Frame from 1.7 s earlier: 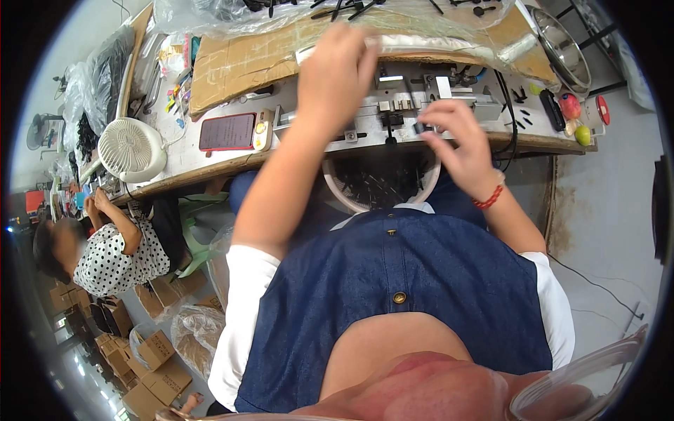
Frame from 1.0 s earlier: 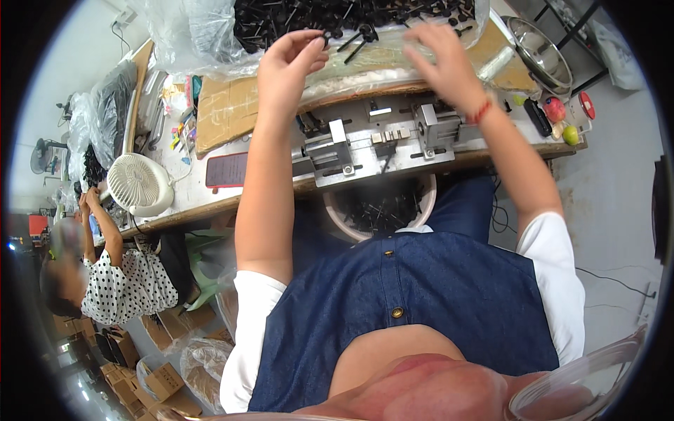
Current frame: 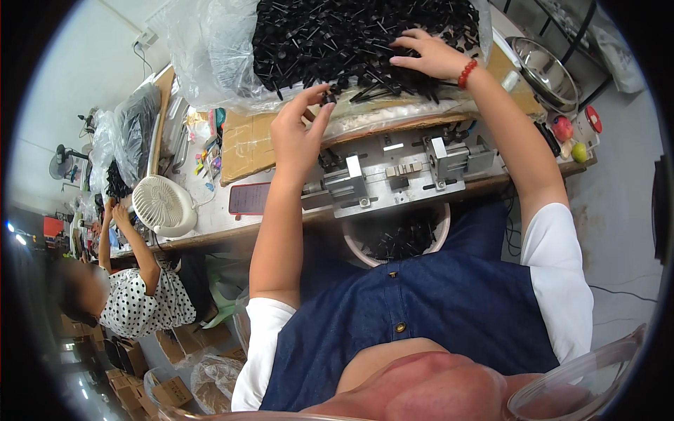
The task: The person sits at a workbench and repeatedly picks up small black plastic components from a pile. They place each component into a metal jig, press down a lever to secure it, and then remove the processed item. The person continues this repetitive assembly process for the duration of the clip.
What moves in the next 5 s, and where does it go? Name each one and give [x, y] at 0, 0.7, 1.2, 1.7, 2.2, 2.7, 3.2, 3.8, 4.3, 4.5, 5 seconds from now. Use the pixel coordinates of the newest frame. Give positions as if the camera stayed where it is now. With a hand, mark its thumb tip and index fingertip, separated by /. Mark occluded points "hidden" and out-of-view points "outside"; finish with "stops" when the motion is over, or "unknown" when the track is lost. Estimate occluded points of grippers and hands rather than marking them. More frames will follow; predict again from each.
black plastic stem component: [327, 98] [395, 181] [397, 168] hidden hidden hidden hidden hidden hidden hidden hidden
black plastic stem component: hidden hidden [460, 99] [400, 179] [396, 184] hidden hidden hidden hidden hidden hidden
black plastic stem component: hidden hidden hidden hidden [330, 98] [396, 173] [394, 163] hidden hidden hidden hidden
black plastic stem component: hidden hidden hidden hidden hidden [436, 74] [448, 120] [396, 167] hidden hidden hidden
black plastic stem component: hidden hidden hidden hidden hidden hidden hidden [370, 75] [376, 132] [401, 175] [396, 169]
black plastic stem component: hidden hidden hidden hidden hidden hidden hidden hidden hidden [437, 66] [435, 104]
left hand: [330, 105]/[326, 90] [396, 204]/[401, 192] [403, 197]/[406, 179] [338, 88]/[326, 89] [340, 102]/[332, 97] [403, 200]/[403, 189] [402, 189]/[403, 171] [370, 80]/[369, 71] [379, 150]/[378, 132] [404, 203]/[406, 190] [405, 197]/[407, 181]
right hand: [392, 60]/[394, 38] [387, 34]/[382, 37] [476, 96]/[448, 82] [412, 203]/[403, 192] [415, 164]/[414, 149] [435, 77]/[439, 69] [451, 132]/[445, 117] [413, 197]/[404, 187] [427, 74]/[433, 72] [447, 68]/[450, 66] [436, 116]/[434, 104]

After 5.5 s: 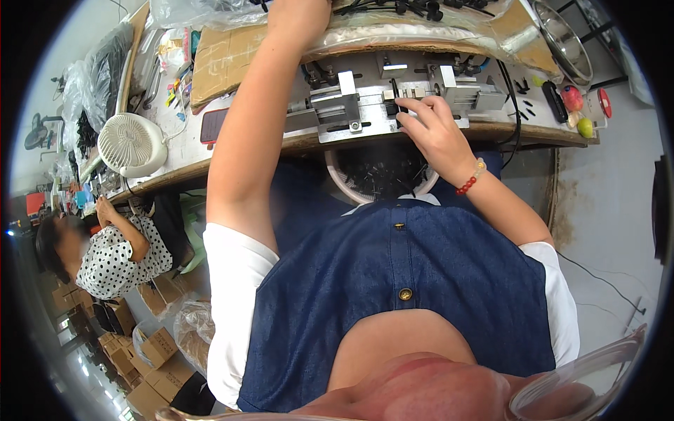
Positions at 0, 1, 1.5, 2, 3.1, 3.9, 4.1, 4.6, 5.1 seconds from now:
black plastic stem component: hidden [396, 98] [400, 121] hidden hidden hidden hidden hidden hidden
black plastic stem component: hidden hidden [429, 105] [395, 95] hidden hidden hidden hidden hidden
black plastic stem component: hidden hidden hidden hidden hidden [358, 9] [391, 72] [397, 89] hidden
left hand: outside [398, 125]/[401, 112] [398, 71]/[402, 52] [404, 15]/[385, 8] [395, 37]/[383, 29] [359, 16]/[353, 7] [392, 99]/[398, 79] [402, 126]/[407, 110] [382, 9]/[390, 5]
right hand: [412, 130]/[404, 117] outside [435, 116]/[429, 99] [407, 128]/[398, 110] [426, 127]/[422, 111] [424, 3]/outside [419, 6]/[432, 3] outside [412, 133]/[408, 120]

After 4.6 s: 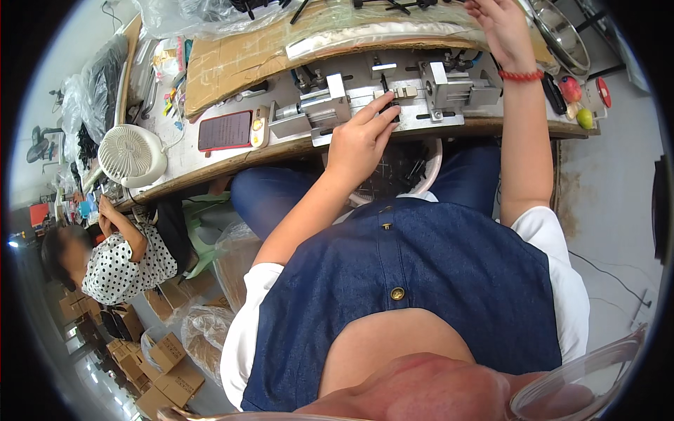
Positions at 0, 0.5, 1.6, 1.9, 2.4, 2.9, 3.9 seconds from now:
black plastic stem component: hidden hidden [385, 92] [395, 124] hidden hidden hidden
black plastic stem component: hidden hidden hidden [420, 101] [384, 94] hidden hidden
left hand: [394, 126]/[398, 109] [365, 9]/[373, 5] [395, 126]/[396, 111] [342, 50]/[348, 36] outside [387, 124]/[395, 111] [365, 200]/[387, 188]
right hand: outside [404, 133]/[399, 120] [436, 20]/[431, 10] [426, 111]/[419, 96] [393, 127]/[389, 111] outside [415, 126]/[412, 111]

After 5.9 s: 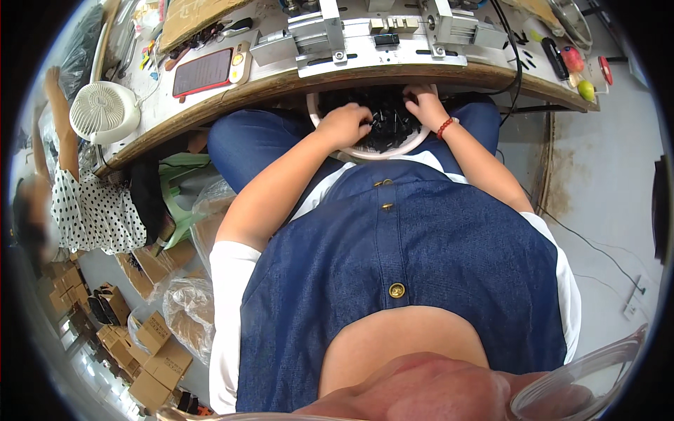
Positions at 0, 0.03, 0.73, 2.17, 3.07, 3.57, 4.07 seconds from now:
left hand: [369, 132]/[369, 123] [371, 124]/[370, 115] [360, 124]/[358, 124] [353, 114]/[355, 112] [148, 76]/[147, 73] [205, 114]/[209, 115] outside
right hand: [404, 101]/[404, 92] [403, 104]/[403, 96] [408, 132]/[407, 125] [353, 108]/[359, 110] [536, 57]/[538, 60] [503, 101]/[499, 95] outside

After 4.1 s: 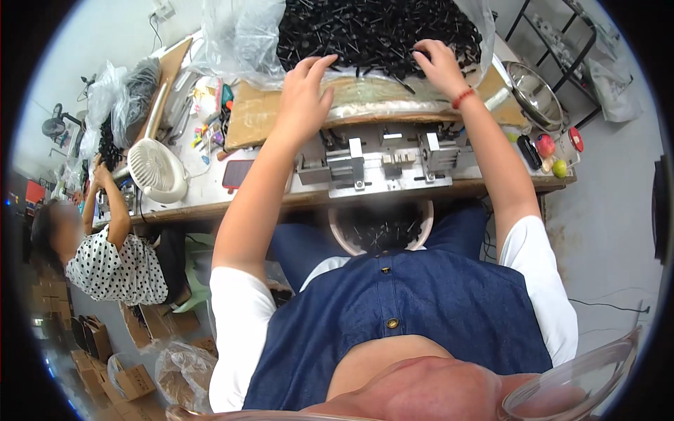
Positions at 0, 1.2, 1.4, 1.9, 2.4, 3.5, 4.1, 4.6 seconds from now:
black plastic stem component: hidden hidden hidden hidden [338, 99] [383, 157] [385, 175] hidden
black plastic stem component: hidden hidden hidden hidden hidden [435, 118] [400, 167] [383, 159]
left hand: [330, 89]/[334, 57] [343, 73]/[330, 62] [342, 68]/[319, 57] [326, 51]/[326, 45] [339, 104]/[340, 88] [389, 186]/[392, 173] [359, 157]/[368, 143] [333, 92]/[332, 83]
right hand: [415, 54]/[415, 46] [406, 32]/[406, 30] [437, 40]/[433, 36] [395, 191]/[392, 179] [393, 187]/[390, 175] [437, 130]/[435, 114] [407, 181]/[405, 168] [393, 187]/[388, 176]

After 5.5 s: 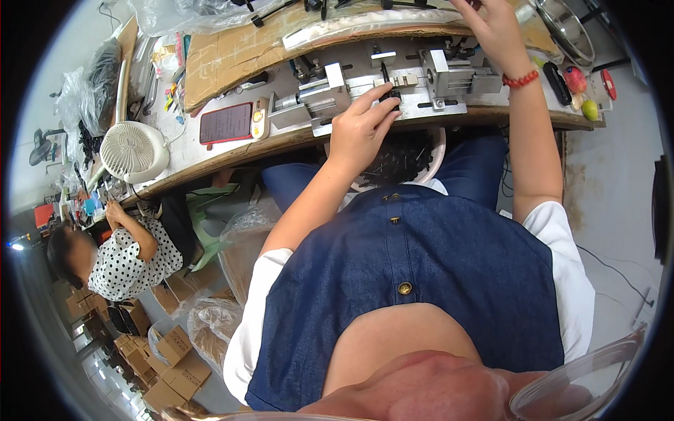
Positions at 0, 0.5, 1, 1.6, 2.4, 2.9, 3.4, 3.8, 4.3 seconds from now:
black plastic stem component: [386, 81] [389, 109] hidden hidden hidden hidden hidden hidden hidden
black plastic stem component: hidden [408, 92] [387, 84] hidden hidden hidden hidden hidden hidden
black plastic stem component: hidden hidden [277, 23] [387, 89] [393, 117] hidden hidden hidden hidden
black plastic stem component: hidden hidden hidden hidden [397, 92] [386, 84] hidden hidden hidden
black plastic stem component: hidden hidden hidden hidden hidden outside [388, 87] [386, 80] [385, 75]
left hand: [397, 114]/[397, 100] [345, 80]/[355, 62] [280, 33]/[281, 19] [394, 114]/[393, 102] [305, 7]/outside [305, 1]/outside [390, 116]/[395, 102] [394, 114]/[399, 97] [389, 106]/[398, 85]
right hand: [455, 0]/outside [418, 107]/[414, 92] [403, 116]/[395, 103] outside [406, 118]/[404, 105] [399, 114]/[392, 101] [407, 3]/outside outside [445, 55]/[433, 36]

